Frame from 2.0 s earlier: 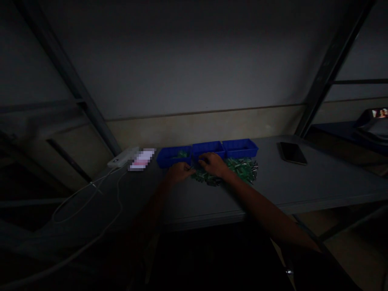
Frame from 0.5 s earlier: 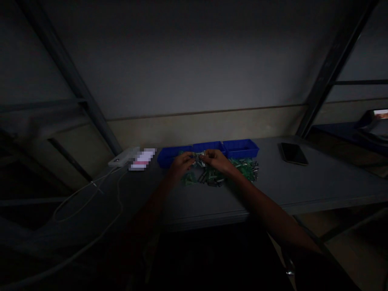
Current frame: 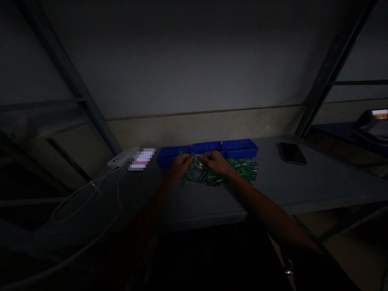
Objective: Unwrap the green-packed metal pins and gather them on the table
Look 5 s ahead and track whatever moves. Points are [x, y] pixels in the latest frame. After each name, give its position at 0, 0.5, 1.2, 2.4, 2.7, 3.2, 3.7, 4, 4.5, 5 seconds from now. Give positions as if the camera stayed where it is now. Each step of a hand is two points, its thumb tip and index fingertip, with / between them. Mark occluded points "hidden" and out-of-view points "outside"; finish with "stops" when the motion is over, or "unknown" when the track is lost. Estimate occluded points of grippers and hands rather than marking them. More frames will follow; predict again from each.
small clear packet of green and metal pins: [197, 162] [199, 160] [198, 161] [202, 154] [196, 158] [197, 160] [195, 155] [194, 158] [198, 156] [197, 154]
left hand: [195, 157]/[193, 163] [197, 157]/[194, 159] [199, 166]/[199, 162] [195, 161]/[193, 162] [191, 150]/[196, 161] [194, 159]/[196, 158] [192, 153]/[194, 159] [192, 155]/[191, 159] [194, 156]/[196, 155] [191, 152]/[196, 159]
right hand: [197, 156]/[207, 164] [199, 155]/[206, 160] [199, 161]/[197, 160] [204, 154]/[205, 147] [204, 158]/[200, 156] [199, 152]/[200, 164] [200, 157]/[194, 155] [204, 162]/[192, 154] [203, 148]/[201, 152] [204, 154]/[200, 149]

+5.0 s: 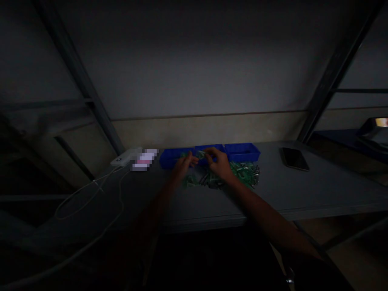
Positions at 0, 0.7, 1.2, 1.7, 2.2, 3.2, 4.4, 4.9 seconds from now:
small clear packet of green and metal pins: [190, 181] [190, 181] [193, 181] [193, 175] [194, 172] [200, 165] [191, 158] [197, 160]
left hand: [194, 153]/[198, 161] [177, 147]/[175, 146] [195, 176]/[197, 171] [192, 178]/[193, 168] [194, 167]/[193, 159] [195, 161]/[193, 168] [188, 157]/[188, 162] [192, 162]/[193, 160]
right hand: [207, 156]/[203, 151] [207, 156]/[204, 154] [206, 164]/[205, 163] [201, 167]/[199, 166] [197, 166]/[196, 168] [201, 155]/[203, 159] [193, 161]/[198, 164] [200, 159]/[202, 154]

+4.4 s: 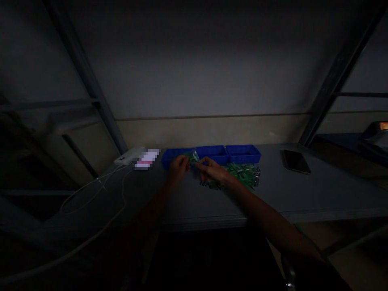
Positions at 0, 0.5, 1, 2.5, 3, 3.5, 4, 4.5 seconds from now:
left hand: [190, 157]/[189, 162] [194, 163]/[195, 161] [192, 156]/[199, 166] [193, 156]/[196, 165] [198, 167]/[200, 161] [192, 156]/[196, 164] [193, 164]/[194, 161] [188, 157]/[190, 163]
right hand: [195, 161]/[200, 165] [202, 159]/[204, 155] [202, 163]/[199, 160] [204, 164]/[198, 164] [203, 155]/[204, 164] [202, 165]/[195, 163] [201, 157]/[202, 165] [200, 163]/[197, 161]

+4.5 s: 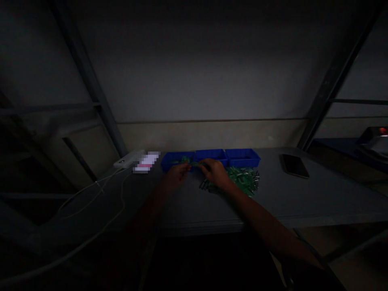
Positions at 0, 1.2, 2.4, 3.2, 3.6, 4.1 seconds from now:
small clear packet of green and metal pins: hidden hidden [200, 200] [204, 176] [206, 170] [205, 170]
left hand: [188, 160]/[190, 167] [203, 167]/[200, 166] [202, 164]/[204, 164] stops
right hand: [199, 167]/[197, 165] [233, 151]/[232, 145] [202, 172]/[203, 174] [208, 169]/[209, 172] [209, 160]/[212, 164] [208, 160]/[211, 164]

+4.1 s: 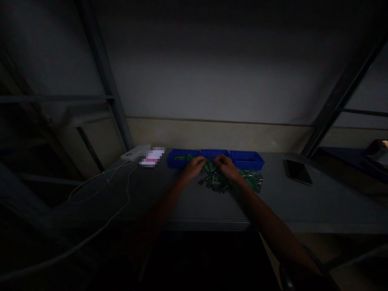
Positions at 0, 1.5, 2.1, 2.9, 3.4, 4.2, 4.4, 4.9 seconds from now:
small clear packet of green and metal pins: [210, 168] [215, 162] [207, 154] [207, 158] [206, 155] [211, 155] [208, 159] [181, 156]
left hand: [207, 160]/[207, 164] [204, 162]/[212, 160] [204, 156]/[206, 157] [200, 150]/[205, 160] [199, 151]/[199, 153] [204, 153]/[207, 161] [205, 154]/[205, 160] [182, 152]/[184, 150]
right hand: [214, 159]/[216, 163] [215, 154]/[215, 161] [211, 162]/[210, 162] [213, 161]/[207, 159] [220, 152]/[216, 152] [217, 156]/[217, 154] [216, 162]/[211, 162] [218, 157]/[216, 157]

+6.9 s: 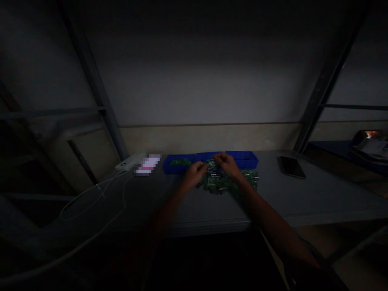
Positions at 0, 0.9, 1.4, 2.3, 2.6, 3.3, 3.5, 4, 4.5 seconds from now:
small clear packet of green and metal pins: [211, 168] [205, 167] [206, 162] [205, 161] [205, 162] stops
left hand: [208, 165]/[207, 170] [201, 164]/[204, 163] [202, 161]/[201, 161] [203, 163]/[202, 164] [203, 165]/[202, 166] [204, 162]/[202, 165] [203, 161]/[202, 164] [203, 162]/[203, 167] [201, 163]/[204, 163]
right hand: [213, 158]/[214, 161] [204, 165]/[207, 170] [204, 166]/[207, 163] [209, 162]/[211, 167] [209, 162]/[212, 168] [206, 165]/[212, 170] [205, 165]/[211, 171] [208, 160]/[213, 168] [209, 159]/[213, 168]

